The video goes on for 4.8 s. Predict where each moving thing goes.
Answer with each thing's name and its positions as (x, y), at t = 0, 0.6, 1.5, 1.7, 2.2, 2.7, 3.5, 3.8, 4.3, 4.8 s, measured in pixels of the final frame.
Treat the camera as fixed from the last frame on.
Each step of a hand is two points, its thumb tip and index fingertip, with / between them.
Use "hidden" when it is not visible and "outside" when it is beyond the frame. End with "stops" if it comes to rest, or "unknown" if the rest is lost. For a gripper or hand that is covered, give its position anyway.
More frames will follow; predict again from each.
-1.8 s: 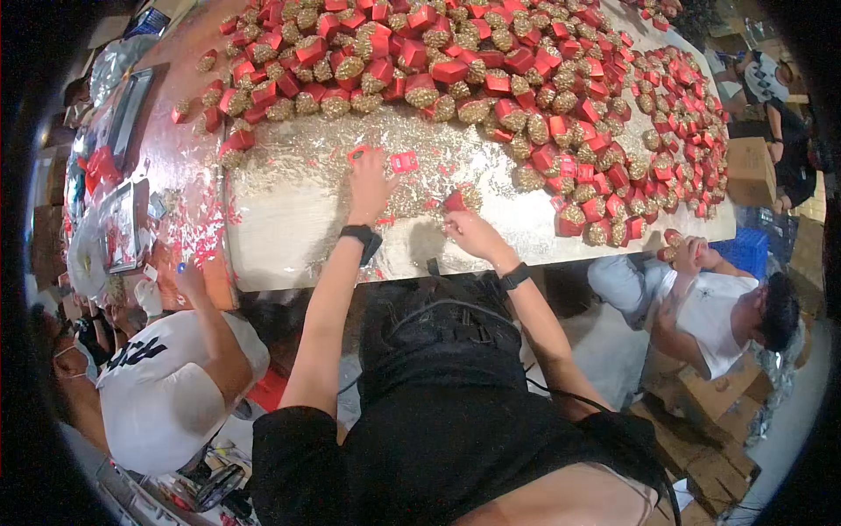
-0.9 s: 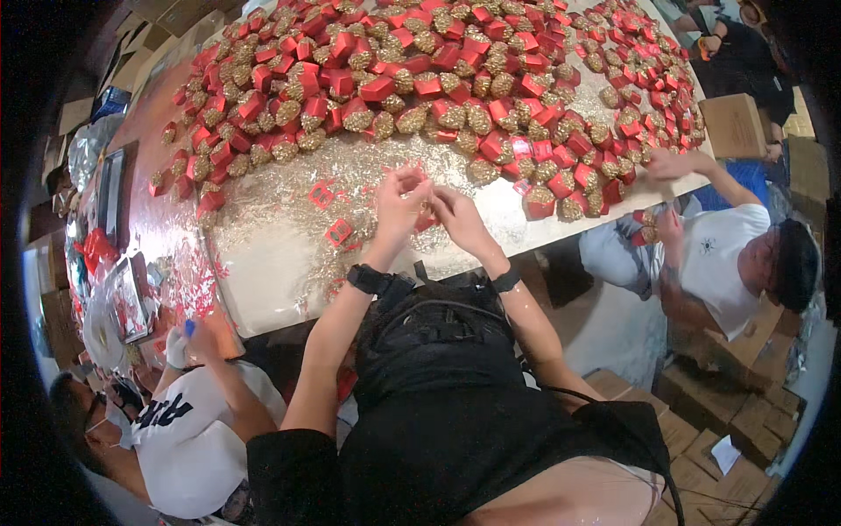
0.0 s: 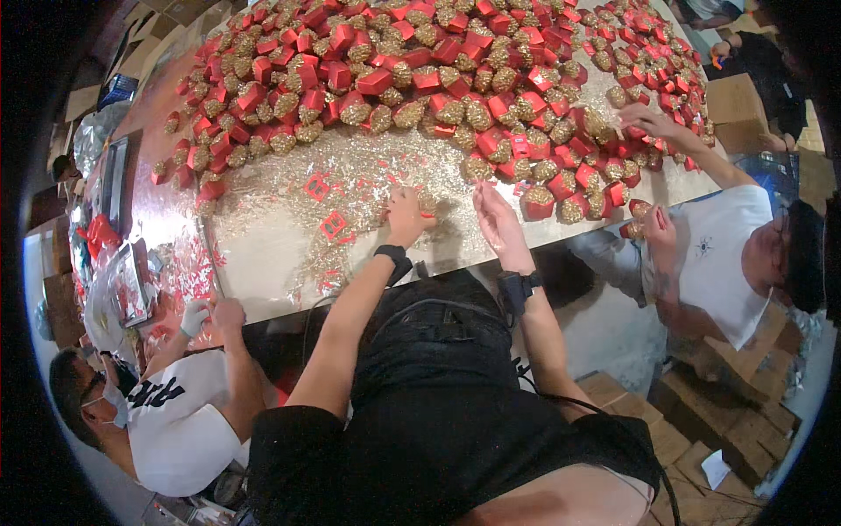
gold pinecone ornament in red pot: (422, 210) (419, 223) (422, 232) (533, 134) hidden hidden hidden hidden hidden hidden
gold pinecone ornament in red pot: (478, 167) (478, 167) (478, 167) (478, 167) (478, 167) (478, 167) (487, 172) (445, 173) (403, 206) (395, 223)
red paper hang tag: (484, 185) (448, 193) (437, 196) (575, 150) hidden hidden hidden hidden hidden hidden
red paper hang tag: (334, 225) (334, 225) (334, 225) (334, 218) (374, 217) (442, 203) (504, 206) (501, 182) (429, 176) (397, 200)
left hand: (436, 219)/(411, 190) (436, 244)/(404, 194) (432, 254)/(409, 207) (367, 223)/(341, 205) (376, 210)/(378, 209) (449, 211)/(437, 193) (497, 171)/(471, 161) (461, 182)/(441, 161) (413, 219)/(400, 187) (400, 236)/(384, 208)
right hand: (489, 191)/(480, 182) (446, 196)/(440, 191) (451, 206)/(450, 207) (526, 177)/(548, 159) (396, 226)/(401, 190) (436, 218)/(438, 201) (503, 217)/(489, 208) (510, 189)/(494, 185) (424, 192)/(423, 179) (414, 213)/(410, 206)

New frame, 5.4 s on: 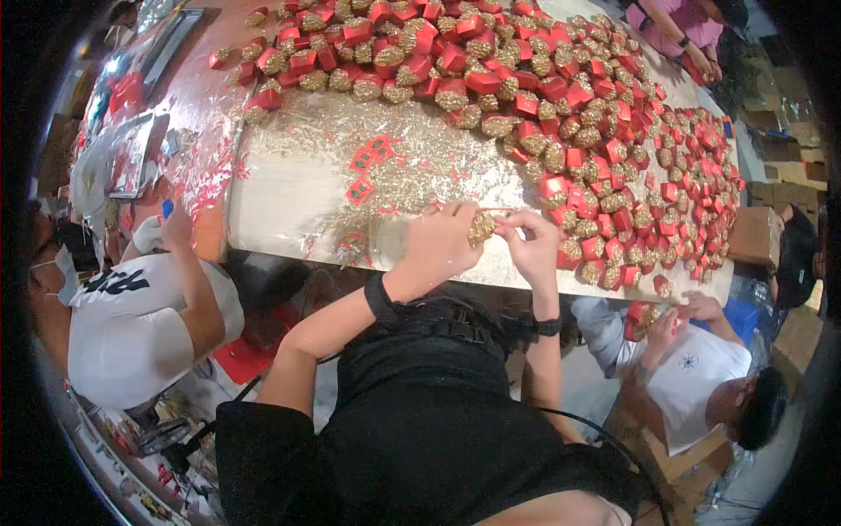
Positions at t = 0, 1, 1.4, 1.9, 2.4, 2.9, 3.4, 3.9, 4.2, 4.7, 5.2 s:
gold pinecone ornament in red pot: (465, 117) (465, 117) (465, 117) (465, 117) (478, 142) (452, 195) (456, 208) (467, 216) (612, 203) hidden hidden
red paper hang tag: (360, 189) (493, 241) (530, 239) (522, 216) (550, 211) (518, 178) (510, 187) (508, 195) (624, 230) hidden hidden
red paper hang tag: hidden hidden hidden hidden (367, 198) (367, 198) (367, 198) (367, 198) (388, 197) (430, 194) (487, 175)
left hand: (478, 246)/(477, 204) (478, 252)/(506, 230) (523, 240)/(532, 232) (509, 180)/(512, 159) (496, 142)/(488, 125) (477, 206)/(467, 166) (466, 219)/(466, 176) (475, 229)/(475, 185) (391, 190)/(360, 170) (432, 215)/(433, 183) (490, 191)/(485, 169)
right hand: (499, 228)/(499, 223) (490, 253)/(491, 221) (526, 251)/(520, 235) (523, 234)/(513, 230) (547, 219)/(548, 209) (489, 191)/(492, 180) (496, 203)/(491, 201) (495, 214)/(496, 220) (598, 230)/(615, 224) (466, 216)/(484, 184) (483, 202)/(477, 181)

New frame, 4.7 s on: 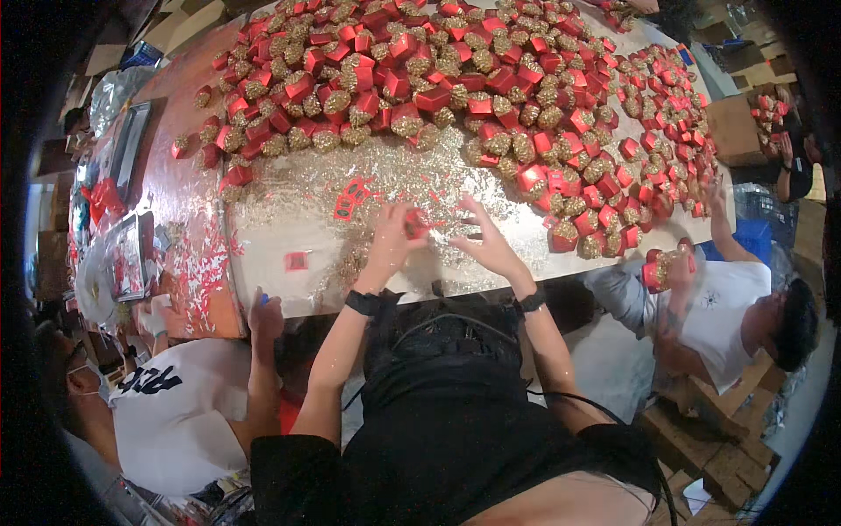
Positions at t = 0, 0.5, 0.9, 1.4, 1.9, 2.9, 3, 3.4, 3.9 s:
gold pinecone ornament in red pot: hidden hidden hidden (404, 125) (422, 186) (443, 234) (445, 236) (460, 244) (598, 140)
red paper hang tag: (415, 224) (462, 191) (469, 176) (510, 200) (475, 182) (468, 182) (467, 183) (479, 197) hidden
left hand: (424, 241)/(416, 212) (470, 205)/(459, 184) (470, 175)/(470, 176) (398, 120)/(397, 127) (430, 189)/(414, 164) (447, 243)/(442, 210) (447, 244)/(442, 210) (450, 255)/(458, 219) (375, 232)/(347, 212)
right hand: (455, 234)/(463, 199) (467, 217)/(456, 197) (475, 206)/(462, 198) (503, 215)/(497, 205) (471, 189)/(466, 183) (468, 209)/(472, 212) (470, 209)/(474, 213) (486, 225)/(489, 226) (579, 185)/(579, 180)

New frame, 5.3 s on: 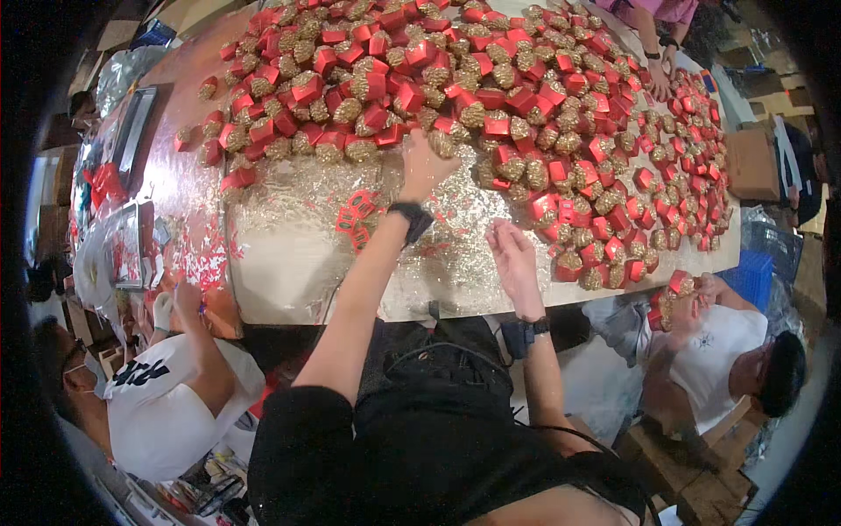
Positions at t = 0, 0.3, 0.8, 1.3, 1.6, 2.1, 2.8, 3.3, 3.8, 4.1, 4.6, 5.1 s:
gold pinecone ornament in red pot: (427, 137) (451, 243) (438, 285) (438, 292) (461, 270) hidden hidden hidden hidden hidden hidden hidden
gold pinecone ornament in red pot: hidden hidden hidden hidden hidden (398, 119) (310, 284) (350, 279) (407, 267) (412, 268) (424, 290) (626, 233)
red paper hang tag: (501, 225) (504, 221) (460, 258) (453, 263) (483, 243) hidden hidden hidden hidden hidden hidden hidden
red paper hang tag: (347, 218) (347, 218) (347, 218) (347, 218) (347, 218) (347, 219) (347, 219) (395, 231) (438, 236) (445, 235) (458, 267) hidden
red paper hang tag: hidden hidden hidden hidden hidden hidden hidden hidden hidden hidden (310, 300) (331, 270)
left hand: (456, 161)/(425, 136) (461, 261)/(434, 211) (449, 304)/(425, 260) (443, 308)/(419, 268) (458, 292)/(437, 232) (403, 135)/(400, 129) (297, 280)/(303, 271) (353, 269)/(350, 256) (428, 280)/(397, 250) (434, 284)/(403, 251) (445, 308)/(422, 278) (350, 270)/(320, 254)
right hand: (499, 231)/(495, 222) (482, 233)/(483, 220) (463, 264)/(455, 262) (461, 271)/(456, 274) (502, 251)/(498, 245) (471, 270)/(484, 256) (372, 226)/(368, 225) (417, 226)/(406, 224) (440, 242)/(437, 227) (443, 252)/(443, 245) (455, 276)/(459, 277) (586, 263)/(606, 247)

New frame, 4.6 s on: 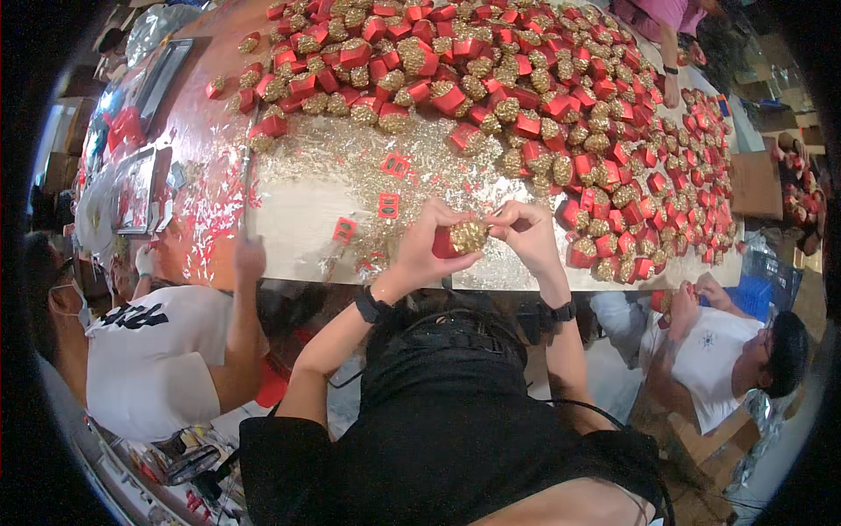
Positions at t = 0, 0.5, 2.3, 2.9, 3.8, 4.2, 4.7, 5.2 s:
gold pinecone ornament in red pot: (460, 238) (648, 210) hidden hidden hidden hidden hidden hidden
gold pinecone ornament in red pot: hidden hidden (489, 216) (478, 237) (492, 243) (649, 178) hidden hidden
red paper hang tag: (344, 231) (355, 225) (567, 216) (552, 225) (551, 233) hidden hidden hidden
red paper hang tag: hidden hidden hidden (394, 181) (394, 181) (391, 177) (495, 222) (584, 229)
left hand: (480, 257)/(464, 219) (372, 230)/(344, 211) (501, 231)/(479, 190) (495, 254)/(467, 209) (492, 256)/(478, 214) (396, 183)/(381, 174) (484, 221)/(485, 214) (545, 220)/(520, 196)
right hand: (489, 231)/(494, 230) (610, 236)/(628, 223) (520, 222)/(524, 212) (505, 228)/(508, 219) (522, 241)/(523, 231) (522, 248)/(543, 231) (475, 232)/(471, 240) (578, 242)/(568, 230)

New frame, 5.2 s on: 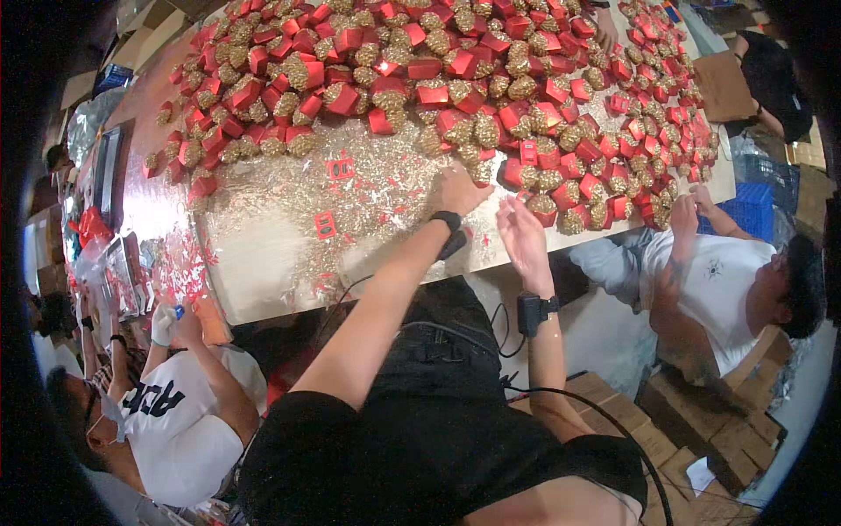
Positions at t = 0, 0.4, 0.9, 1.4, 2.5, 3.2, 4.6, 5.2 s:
gold pinecone ornament in red pot: (476, 172) (448, 211) (413, 245) (522, 182) hidden hidden hidden hidden
gold pinecone ornament in red pot: hidden hidden hidden hidden (399, 143) (402, 200) (389, 243) hidden
red paper hang tag: (510, 199) (505, 182) (437, 208) hidden hidden hidden hidden hidden
red paper hang tag: (325, 224) (325, 224) (325, 224) (325, 224) (435, 212) (460, 185) (424, 192) hidden
left hand: (489, 188)/(456, 170) (458, 229)/(444, 194) (428, 261)/(409, 220) (386, 227)/(357, 199) (405, 159)/(376, 140) (420, 214)/(381, 185) (412, 257)/(363, 228) (353, 173)/(347, 158)
right hand: (522, 206)/(509, 196) (501, 199)/(496, 187) (444, 220)/(445, 211) (557, 201)/(564, 186) (432, 222)/(422, 228) (472, 185)/(453, 178) (409, 233)/(407, 230) (478, 268)/(492, 255)

